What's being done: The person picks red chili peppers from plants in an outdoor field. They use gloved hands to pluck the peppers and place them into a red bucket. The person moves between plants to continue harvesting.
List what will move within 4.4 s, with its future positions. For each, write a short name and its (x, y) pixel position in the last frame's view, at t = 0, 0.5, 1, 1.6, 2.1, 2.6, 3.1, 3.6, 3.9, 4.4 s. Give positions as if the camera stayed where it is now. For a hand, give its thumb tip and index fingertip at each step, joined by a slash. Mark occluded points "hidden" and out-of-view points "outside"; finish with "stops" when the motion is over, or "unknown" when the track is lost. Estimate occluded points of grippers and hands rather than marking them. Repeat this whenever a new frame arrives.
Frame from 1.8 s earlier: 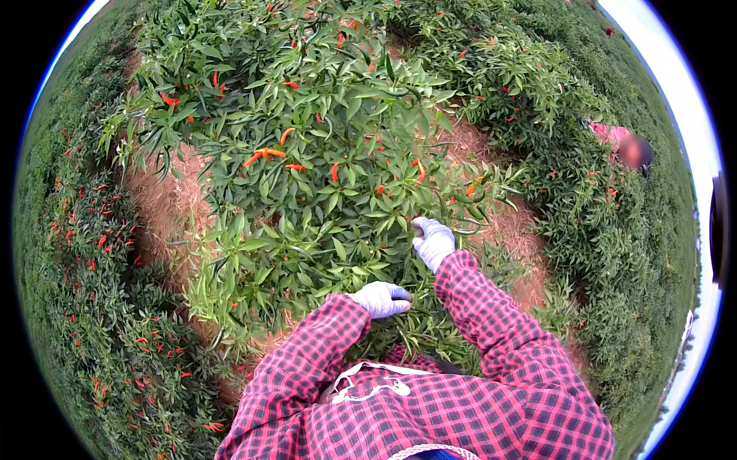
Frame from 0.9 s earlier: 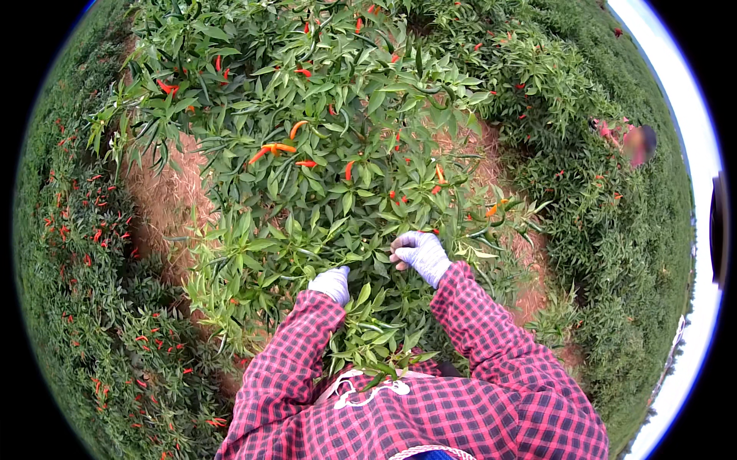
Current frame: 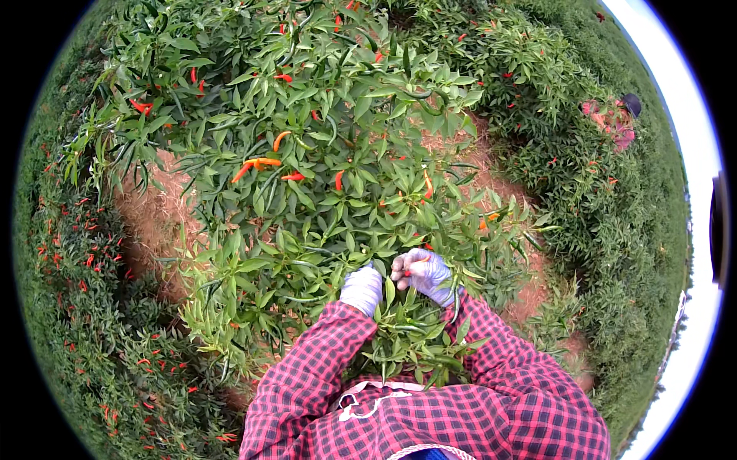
small bunch of red chili peppers: (408, 273) (409, 222) (409, 240) (411, 240) (425, 238) (437, 259) (410, 241) (430, 255) (432, 254) (426, 284)
left hand: (380, 277)/(377, 272) (408, 282)/(416, 271) (409, 251)/(401, 233) (406, 249)/(402, 234) (405, 245)/(402, 227) (401, 244)/(399, 234) (405, 232)/(406, 225) (407, 247)/(407, 240) (414, 252)/(416, 248) (396, 298)/(397, 284)
right hand: (412, 264)/(408, 267) (423, 218)/(427, 216) (410, 236)/(416, 234) (411, 228)/(407, 230) (412, 238)/(415, 228) (424, 255)/(427, 250) (407, 246)/(415, 240) (424, 244)/(415, 246) (429, 253)/(421, 247) (420, 282)/(409, 277)

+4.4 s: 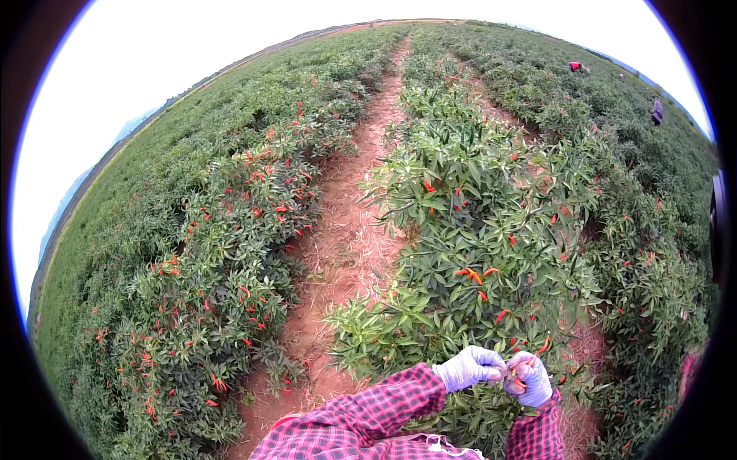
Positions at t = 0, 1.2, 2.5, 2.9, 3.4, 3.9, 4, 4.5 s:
left hand: (498, 374)/(502, 370) (317, 445)/(319, 441) (507, 402)/(533, 403) (464, 422)/(487, 428) (487, 430)/(503, 426) (475, 442)/(491, 424) (470, 444)/(488, 427) (470, 445)/(485, 428)
right hand: (519, 366)/(513, 366) (302, 421)/(307, 412) (526, 437)/(531, 423) (515, 448)/(523, 439) (501, 451)/(507, 431) (496, 401)/(498, 403) (495, 395)/(497, 396) (502, 402)/(504, 397)

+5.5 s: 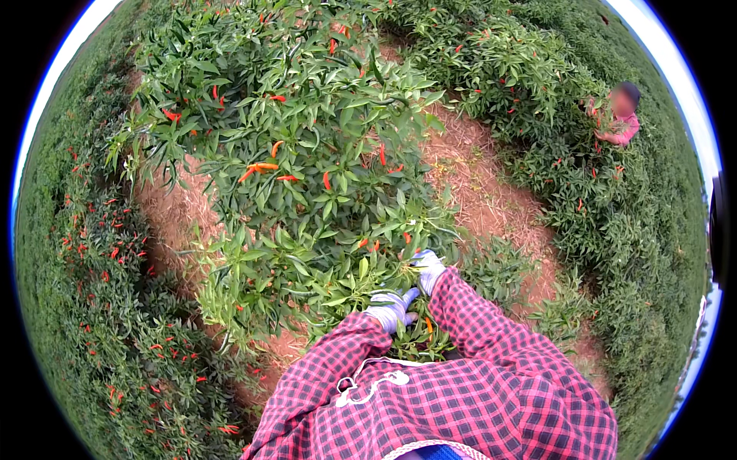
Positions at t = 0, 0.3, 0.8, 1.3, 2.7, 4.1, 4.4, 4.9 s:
bunch of red and orange chili peppers: hidden hidden (412, 222) (402, 239) (401, 224) (407, 231) (441, 220) (390, 248)
left hand: (416, 315)/(417, 289) (412, 317)/(413, 290) (412, 318)/(415, 292) (414, 319)/(415, 293) (370, 220)/(371, 209) (393, 258)/(394, 252) (389, 268)/(391, 251) (367, 286)/(377, 277)
right hand: (406, 251)/(400, 254) (407, 247)/(404, 255) (401, 217)/(411, 220) (395, 235)/(394, 248) (387, 227)/(392, 229) (405, 232)/(405, 240) (442, 213)/(438, 207) (382, 251)/(383, 252)

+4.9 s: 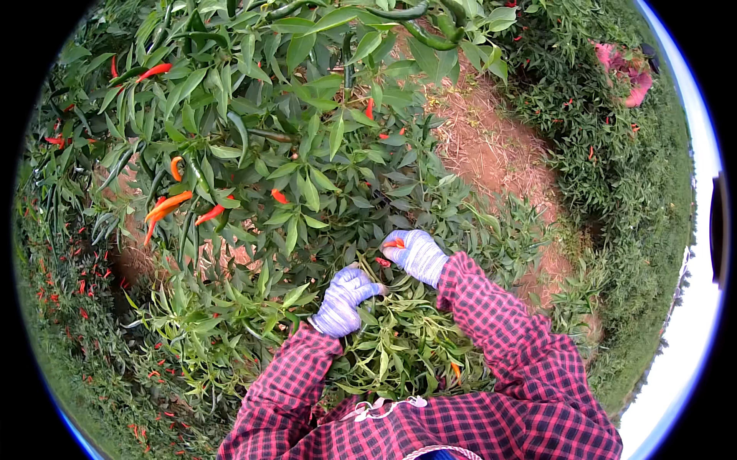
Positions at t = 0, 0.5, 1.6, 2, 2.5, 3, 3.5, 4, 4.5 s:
bunch of red and orange chili peppers: (395, 244) (416, 165) (411, 184) (416, 185) (413, 182) (403, 190) (410, 190) (405, 186) (410, 164)
left hand: (370, 304)/(384, 292) (379, 199)/(381, 178) (381, 188)/(365, 175) (383, 189)/(372, 181) (385, 196)/(375, 181) (390, 196)/(379, 183) (393, 198)/(382, 188) (388, 203)/(381, 196) (388, 214)/(386, 198)
right hand: (385, 250)/(386, 249) (401, 167)/(415, 156) (394, 188)/(398, 179) (407, 179)/(405, 188) (400, 180)/(402, 185) (395, 194)/(400, 183) (400, 199)/(399, 193) (397, 192)/(396, 196) (395, 168)/(401, 174)

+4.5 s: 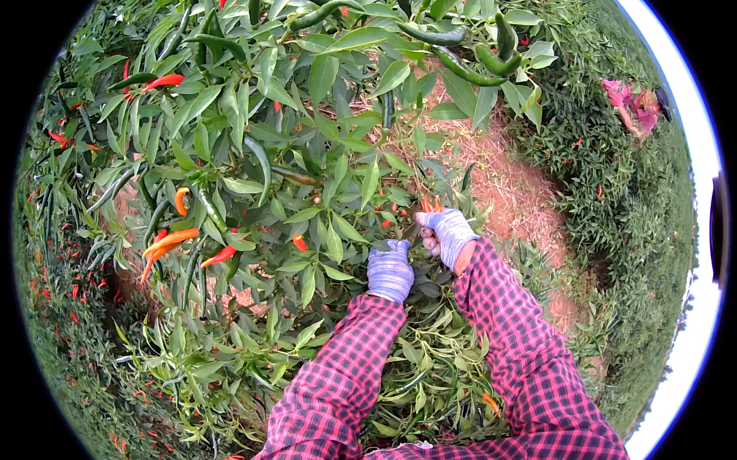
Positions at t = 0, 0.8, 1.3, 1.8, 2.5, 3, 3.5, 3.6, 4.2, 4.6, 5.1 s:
bunch of red and orange chili peppers: (431, 209) (414, 215) (402, 217) (411, 216) (406, 220) (440, 205) (434, 259) (439, 262) (444, 267) stops
left hand: (403, 260)/(401, 243) (390, 248)/(387, 239) (386, 242)/(379, 236) (381, 240)/(379, 233) (389, 242)/(388, 238) (402, 228)/(404, 222) (393, 211)/(387, 208) (396, 229)/(383, 218) (373, 233)/(371, 220) (366, 234)/(364, 232) (366, 229)/(367, 223)
right hand: (415, 213)/(420, 220) (396, 222)/(406, 230) (389, 227)/(392, 230) (398, 221)/(396, 225) (393, 228)/(395, 232) (435, 205)/(434, 210) (425, 250)/(422, 255) (434, 254)/(430, 258) (446, 256)/(440, 260) (445, 260)/(439, 262) (439, 264)/(432, 266)

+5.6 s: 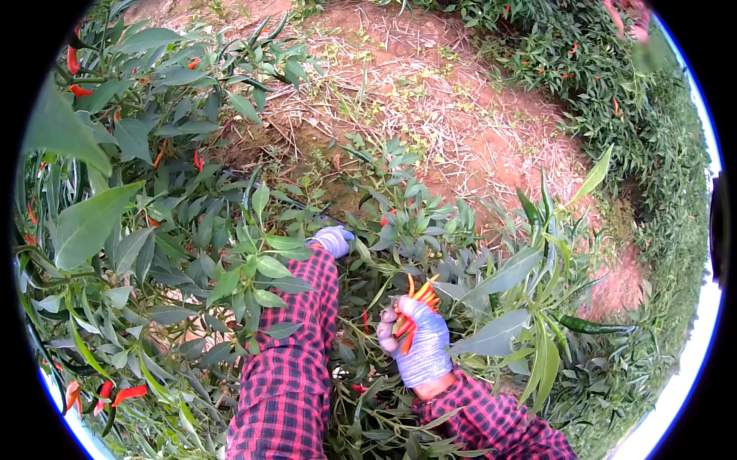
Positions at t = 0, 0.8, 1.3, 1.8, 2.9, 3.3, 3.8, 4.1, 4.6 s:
bunch of red and orange chili peppers: (417, 306) (388, 282) (415, 260) (364, 230) (396, 225) hidden hidden outside outside
left hand: (351, 248)/(348, 238) (324, 234)/(317, 220) (336, 253)/(327, 240) (323, 241)/(325, 234) (282, 196)/(304, 183) unknown
right hand: (406, 302)/(398, 307) (374, 293)/(381, 297) (390, 263)/(396, 270) (352, 249)/(358, 253) (374, 227)/(368, 228) unknown

